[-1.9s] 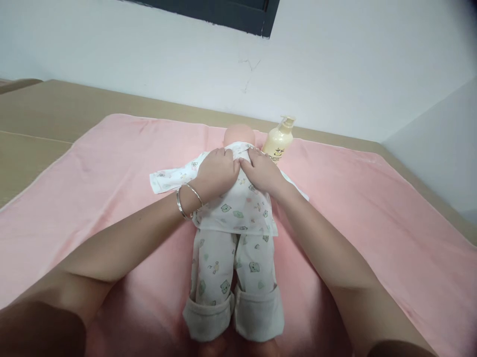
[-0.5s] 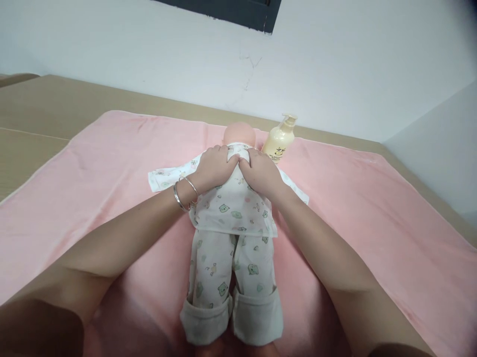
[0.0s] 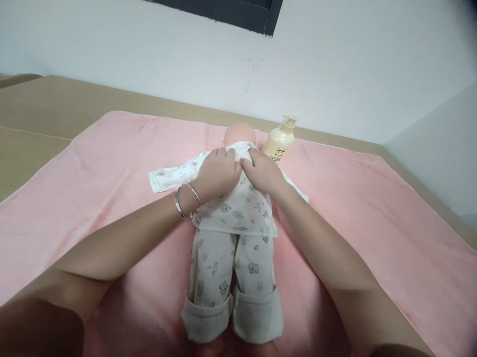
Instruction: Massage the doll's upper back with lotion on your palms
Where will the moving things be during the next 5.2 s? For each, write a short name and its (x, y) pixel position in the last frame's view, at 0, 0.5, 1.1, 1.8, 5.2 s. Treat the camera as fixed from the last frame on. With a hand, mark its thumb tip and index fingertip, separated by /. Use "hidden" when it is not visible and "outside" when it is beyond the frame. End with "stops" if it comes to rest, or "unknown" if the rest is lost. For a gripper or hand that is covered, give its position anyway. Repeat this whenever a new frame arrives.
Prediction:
left hand: (235, 162)/(233, 164) (236, 161)/(230, 161) (232, 164)/(230, 169) (233, 153)/(231, 158) (234, 138)/(239, 138)
right hand: (244, 158)/(243, 158) (242, 158)/(244, 150) (241, 159)/(241, 152) (249, 153)/(243, 161) (261, 172)/(244, 175)

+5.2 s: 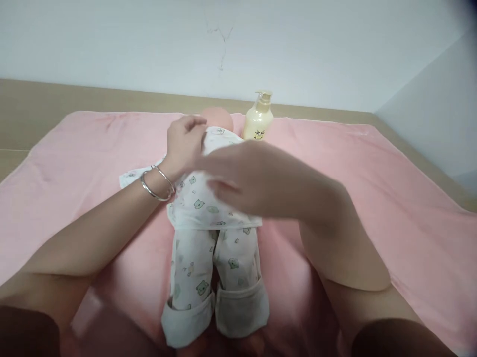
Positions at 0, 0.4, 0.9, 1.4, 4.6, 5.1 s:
left hand: (203, 126)/(210, 127) (237, 76)/(245, 89) (209, 58)/(240, 68) (154, 72)/(186, 71) unknown
right hand: (227, 163)/(210, 169) (259, 108)/(252, 65) (250, 113)/(243, 92) (251, 124)/(249, 90) unknown

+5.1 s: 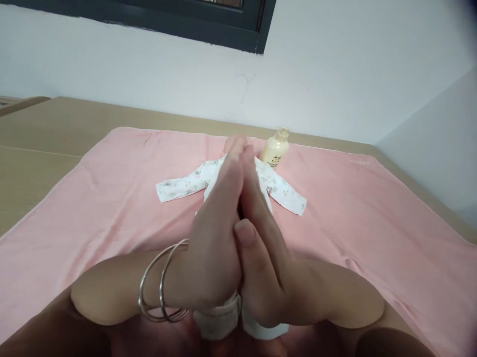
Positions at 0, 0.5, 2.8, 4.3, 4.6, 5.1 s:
left hand: (224, 168)/(270, 134) (233, 151)/(236, 140) unknown

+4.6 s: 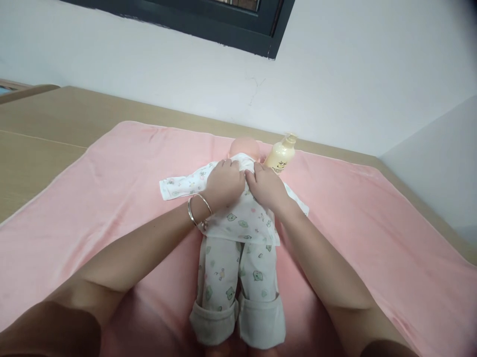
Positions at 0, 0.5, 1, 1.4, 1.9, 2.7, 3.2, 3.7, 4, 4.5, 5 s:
right hand: (247, 171)/(250, 173) (248, 168)/(248, 170) (249, 165)/(248, 167) (247, 174)/(246, 174) (247, 168)/(248, 167) (247, 168)/(249, 165) (248, 175)/(252, 173) (247, 171)/(250, 170) (246, 174)/(248, 166) stops

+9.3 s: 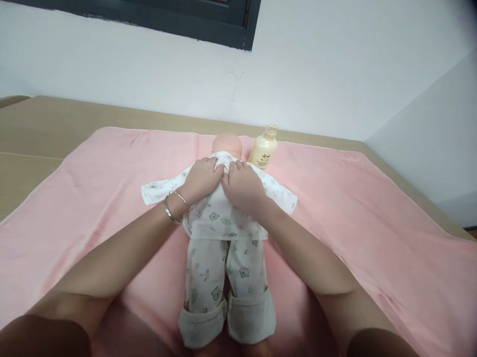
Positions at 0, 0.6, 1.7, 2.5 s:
left hand: (221, 165)/(220, 172) (222, 165)/(221, 167) (220, 165)/(221, 163) (225, 158)/(227, 149)
right hand: (227, 171)/(231, 168) (231, 170)/(233, 171) (228, 168)/(227, 157) (263, 140)/(256, 125)

